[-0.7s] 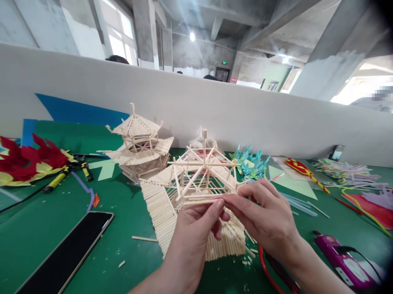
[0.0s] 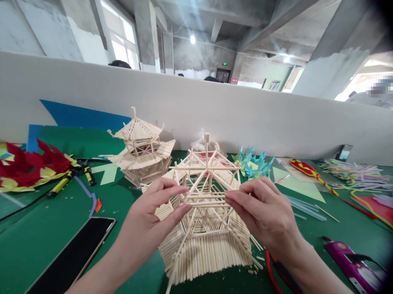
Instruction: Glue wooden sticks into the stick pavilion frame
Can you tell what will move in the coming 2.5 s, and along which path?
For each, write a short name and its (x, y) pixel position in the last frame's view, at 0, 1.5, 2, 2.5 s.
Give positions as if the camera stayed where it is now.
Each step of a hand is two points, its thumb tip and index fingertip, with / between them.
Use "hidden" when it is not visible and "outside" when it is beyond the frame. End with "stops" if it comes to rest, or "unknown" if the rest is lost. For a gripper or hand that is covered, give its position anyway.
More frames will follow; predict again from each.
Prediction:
right hand: (234, 200)/(228, 198) (242, 198)/(240, 185) (243, 196)/(239, 187) (241, 194)/(238, 188)

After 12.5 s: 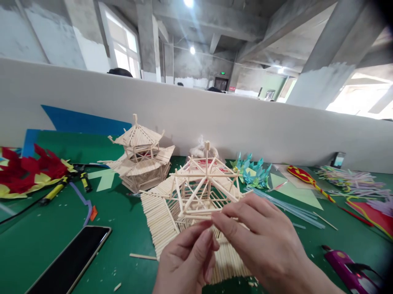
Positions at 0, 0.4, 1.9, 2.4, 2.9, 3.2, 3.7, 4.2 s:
thin wooden stick: (210, 214) (206, 207) (220, 202) (219, 200) stops
right hand: (223, 227)/(213, 217) (221, 211)/(212, 208) (245, 211)/(245, 184) (241, 209)/(239, 198) stops

